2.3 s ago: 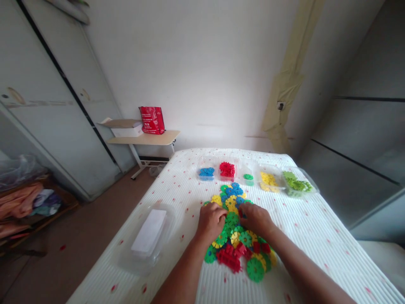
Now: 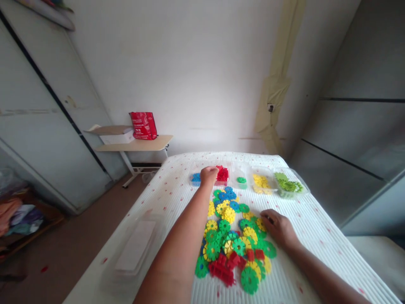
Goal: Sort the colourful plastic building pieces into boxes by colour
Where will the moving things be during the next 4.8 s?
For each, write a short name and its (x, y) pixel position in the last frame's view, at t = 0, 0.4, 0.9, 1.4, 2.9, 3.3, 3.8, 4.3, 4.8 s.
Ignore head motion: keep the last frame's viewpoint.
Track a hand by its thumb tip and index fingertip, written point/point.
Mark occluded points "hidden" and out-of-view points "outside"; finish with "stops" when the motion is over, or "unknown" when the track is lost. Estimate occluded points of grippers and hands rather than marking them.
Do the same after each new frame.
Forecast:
red plastic block: (259, 254) (259, 254) hidden hidden (271, 232) (232, 181) hidden hidden hidden
row of joined red blocks: (221, 272) (221, 272) (226, 278) hidden (208, 275) stops
left hand: (218, 171)/(218, 170) (214, 185)/(217, 183) (233, 295)/(238, 252) (218, 254)/(216, 228) (192, 217)/(196, 213) (193, 216)/(198, 214) (196, 213)/(200, 213) (199, 210)/(204, 210) (198, 211)/(203, 210)
right hand: (263, 217)/(261, 218) (264, 217)/(261, 218) (250, 283)/(239, 244) (265, 225)/(260, 219) (268, 235)/(268, 232) (232, 185)/(228, 178) (237, 222)/(233, 226) (242, 224)/(235, 218) (241, 249)/(239, 255)

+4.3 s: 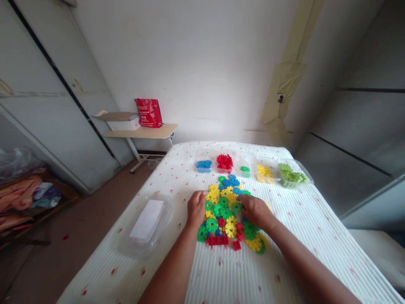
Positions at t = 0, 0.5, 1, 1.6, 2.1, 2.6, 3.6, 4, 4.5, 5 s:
red plastic block: (239, 226) (237, 226) (239, 222) (229, 161) hidden hidden hidden hidden hidden hidden
red plastic block: (240, 236) (240, 236) (240, 236) (240, 236) (240, 236) (240, 236) (239, 238) (238, 238) (231, 170) hidden
right hand: (244, 208)/(237, 203) (243, 228)/(241, 233) (243, 226)/(241, 229) (228, 167)/(227, 163) (260, 218)/(252, 223) (256, 216)/(252, 221) (247, 241)/(241, 241) (242, 238)/(242, 243) (226, 175)/(229, 176) (227, 175)/(227, 176)

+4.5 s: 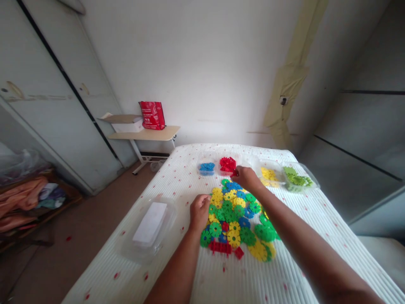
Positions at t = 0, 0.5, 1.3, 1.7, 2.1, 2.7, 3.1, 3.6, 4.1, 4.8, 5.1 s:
red plastic block: (239, 253) (239, 253) hidden hidden (230, 183) hidden hidden hidden hidden hidden hidden
red plastic block: (225, 226) (225, 226) (225, 226) (221, 224) (229, 183) hidden hidden hidden hidden hidden hidden
row of joined red blocks: (220, 247) (220, 247) (220, 247) (220, 247) (220, 247) (220, 247) (215, 247) (230, 162) (227, 163) hidden hidden
left hand: (209, 198)/(211, 198) (208, 198)/(211, 198) (208, 198)/(211, 197) (208, 198)/(211, 198) (208, 198)/(210, 198) (207, 198)/(210, 197) (207, 198)/(210, 197) (206, 198)/(209, 197) (207, 198)/(209, 198) (209, 203)/(212, 198) (212, 203)/(205, 192)
right hand: (230, 178)/(233, 178) (231, 178)/(231, 179) (237, 233)/(232, 233) (225, 224)/(223, 223) (229, 185)/(229, 183) (227, 200)/(227, 201) (227, 253)/(222, 254) (231, 169)/(232, 172) (249, 181)/(251, 181) (280, 205)/(277, 207) (281, 204)/(277, 206)

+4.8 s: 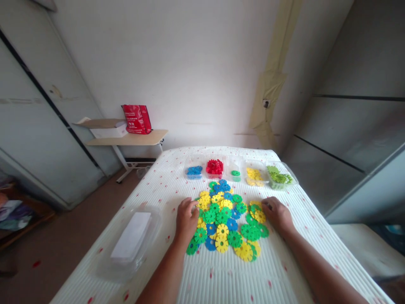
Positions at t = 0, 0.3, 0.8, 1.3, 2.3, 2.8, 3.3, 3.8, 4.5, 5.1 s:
yellow snowflake disc: hidden hidden (238, 203) (238, 202) (248, 195) hidden hidden hidden hidden hidden
yellow snowflake disc: hidden hidden hidden hidden (237, 203) (236, 202) (252, 178) hidden hidden hidden
green snowflake disc: (192, 247) (192, 247) (192, 247) (192, 247) (192, 247) (192, 247) (192, 247) (192, 247) (196, 249) (200, 251)
left hand: (196, 208)/(198, 202) (199, 207)/(192, 197) (211, 198)/(208, 190) (194, 198)/(197, 197) (192, 198)/(195, 196) (193, 198)/(196, 197) (193, 199)/(195, 196) (194, 199)/(196, 197) (223, 228)/(222, 216) (204, 250)/(209, 234)
right hand: (264, 204)/(262, 206) (265, 203)/(262, 205) (255, 200)/(250, 198) (239, 206)/(238, 199) (246, 196)/(246, 194) (236, 204)/(238, 201) (250, 181)/(250, 176) (257, 189)/(255, 191) (259, 198)/(257, 200) (259, 198)/(257, 199)

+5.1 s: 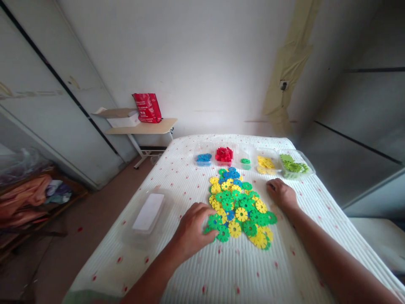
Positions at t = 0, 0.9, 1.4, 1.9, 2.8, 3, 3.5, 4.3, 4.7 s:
green snowflake disc: (209, 230) (206, 217) (241, 163) (247, 157) hidden hidden hidden hidden hidden
blue snowflake disc: hidden hidden hidden (233, 171) (233, 171) (233, 171) (234, 173) (208, 152) (205, 155)
left hand: (213, 230)/(218, 216) (208, 226)/(208, 213) (244, 168)/(243, 160) (226, 172)/(231, 168) (198, 190)/(203, 187) stops
right hand: (269, 186)/(267, 187) (269, 185)/(267, 187) (270, 185)/(268, 188) (270, 185)/(268, 188) (243, 189)/(234, 181) (243, 189)/(236, 181) (237, 183)/(235, 176) (208, 158)/(210, 150) (235, 171)/(234, 173)

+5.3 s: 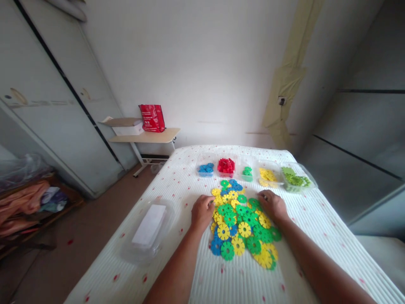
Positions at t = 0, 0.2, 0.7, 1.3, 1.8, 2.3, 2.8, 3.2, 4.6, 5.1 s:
yellow snowflake disc: (235, 203) (235, 203) (235, 204) (235, 204) (239, 199) (270, 166) hidden hidden hidden hidden
left hand: (211, 204)/(216, 199) (209, 203)/(214, 199) (208, 203)/(213, 200) (209, 203)/(213, 201) (209, 203)/(213, 201) (209, 202)/(214, 201) (209, 203)/(214, 201) (210, 203)/(214, 201) (245, 217)/(250, 215) (252, 202)/(258, 196)
right hand: (260, 196)/(257, 197) (253, 198)/(250, 197) (239, 209)/(237, 202) (237, 210)/(236, 201) (240, 204)/(240, 198) (270, 168)/(273, 160) (280, 204)/(276, 206) (280, 214)/(276, 214) (277, 212)/(273, 215) (277, 212)/(273, 215)

